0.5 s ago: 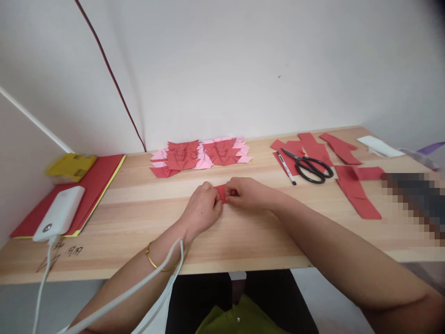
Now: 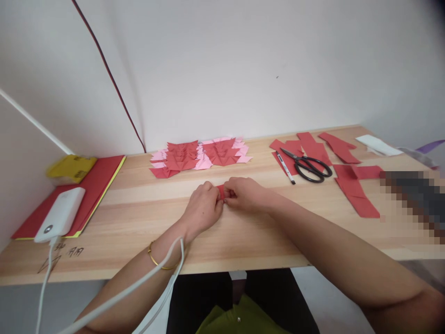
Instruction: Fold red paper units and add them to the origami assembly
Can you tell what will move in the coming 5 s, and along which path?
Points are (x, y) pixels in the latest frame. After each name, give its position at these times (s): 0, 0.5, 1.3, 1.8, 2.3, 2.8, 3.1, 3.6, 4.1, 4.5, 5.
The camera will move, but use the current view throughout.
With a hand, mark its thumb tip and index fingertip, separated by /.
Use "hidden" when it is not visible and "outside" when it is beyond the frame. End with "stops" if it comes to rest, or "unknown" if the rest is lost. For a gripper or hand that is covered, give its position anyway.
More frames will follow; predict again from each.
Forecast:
folded red paper unit: (222, 192) (221, 192) (220, 194) (218, 187) (215, 184) (213, 177) stops
left hand: (219, 200)/(218, 204) (216, 201)/(217, 205) (211, 194)/(213, 187) (211, 186)/(211, 187) (215, 185)/(221, 184) (209, 179)/(206, 164) (210, 179)/(215, 176) (211, 178)/(217, 174) (219, 187)/(220, 177) (216, 183)/(217, 180) (216, 185)/(218, 174)
right hand: (230, 200)/(232, 200) (227, 201)/(230, 199) (230, 204)/(231, 200) (225, 198)/(223, 190) (223, 184)/(225, 184) (223, 179)/(228, 182) (221, 182)/(225, 179) (223, 181)/(225, 185) (224, 179)/(226, 184) (225, 176)/(229, 184) (223, 181)/(223, 184)

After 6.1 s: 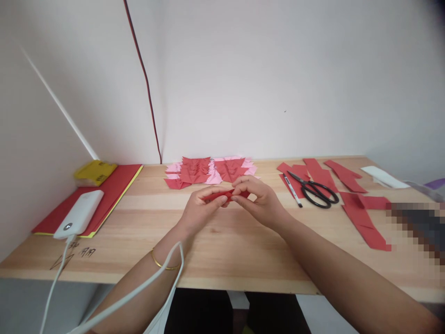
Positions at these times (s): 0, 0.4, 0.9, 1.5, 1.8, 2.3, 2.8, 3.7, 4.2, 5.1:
left hand: (228, 198)/(232, 190) (225, 195)/(231, 192) (227, 196)/(228, 196) (227, 197)/(227, 200) (229, 200)/(228, 199) (232, 205)/(229, 195) (230, 198)/(228, 192) (227, 195)/(225, 199) (224, 196)/(229, 200) (223, 192)/(224, 192)

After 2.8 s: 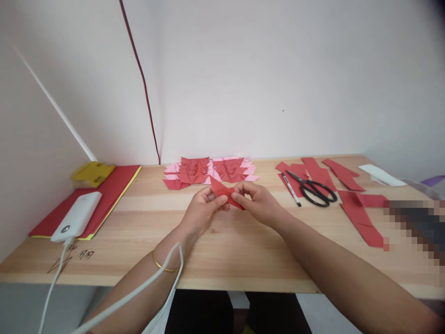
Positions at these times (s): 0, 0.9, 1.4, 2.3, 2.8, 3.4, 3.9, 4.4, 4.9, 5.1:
folded red paper unit: (227, 194) (226, 193) (224, 200) (226, 197) (227, 197) (226, 201) (227, 204) (225, 201) stops
left hand: (229, 198)/(227, 192) (226, 195)/(224, 199) (223, 196)/(228, 200) (222, 192)/(223, 192) (224, 196)/(222, 198) (223, 197)/(220, 197) (225, 200)/(221, 201) (222, 198)/(218, 197) stops

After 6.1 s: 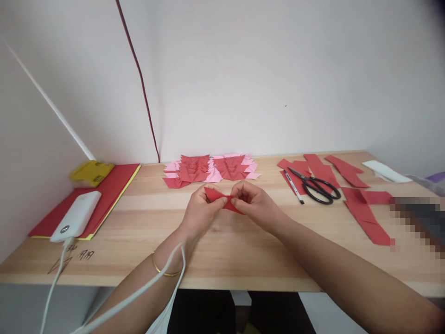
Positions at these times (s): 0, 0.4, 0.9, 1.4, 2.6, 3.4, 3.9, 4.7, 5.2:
left hand: (227, 199)/(218, 196) (225, 198)/(217, 196) (227, 199)/(220, 197) (226, 196)/(219, 195) (231, 200)/(228, 193) (234, 205)/(232, 205) (236, 207)/(236, 205) (239, 204)/(236, 206) (221, 187)/(225, 200)

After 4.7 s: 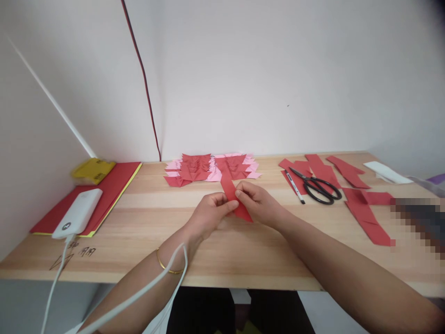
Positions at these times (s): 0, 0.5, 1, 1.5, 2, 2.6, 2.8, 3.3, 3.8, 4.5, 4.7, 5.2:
left hand: (240, 203)/(237, 205) (222, 186)/(226, 198) (233, 197)/(228, 205) (224, 187)/(223, 199) (240, 206)/(234, 214) (234, 199)/(233, 201) (234, 202)/(232, 202) (233, 201)/(230, 202) (234, 205)/(234, 201) (233, 202)/(231, 203) (234, 202)/(234, 200) (235, 204)/(235, 204)
right hand: (236, 194)/(243, 202) (234, 199)/(240, 207) (235, 195)/(239, 204) (235, 196)/(241, 205) (237, 193)/(243, 202) (234, 197)/(237, 206) stops

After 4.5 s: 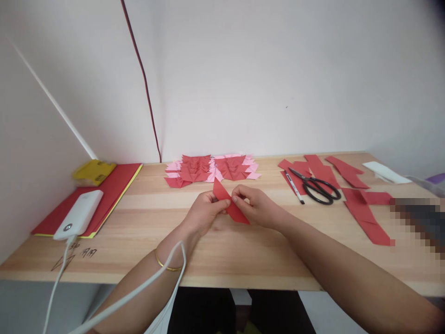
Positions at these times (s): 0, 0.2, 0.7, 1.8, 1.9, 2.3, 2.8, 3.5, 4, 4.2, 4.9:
folded red paper unit: (230, 202) (230, 203) (231, 205) (227, 200) (227, 200) (225, 198) (222, 195) (226, 199) (227, 211) stops
left hand: (233, 202)/(231, 203) (234, 203)/(234, 201) (235, 204)/(235, 205) (234, 199)/(230, 200) (233, 199)/(229, 201) (231, 196)/(226, 200) (222, 189)/(219, 193) (221, 187)/(223, 199) (223, 197)/(227, 200) (227, 205)/(230, 210) (222, 207)/(227, 209)

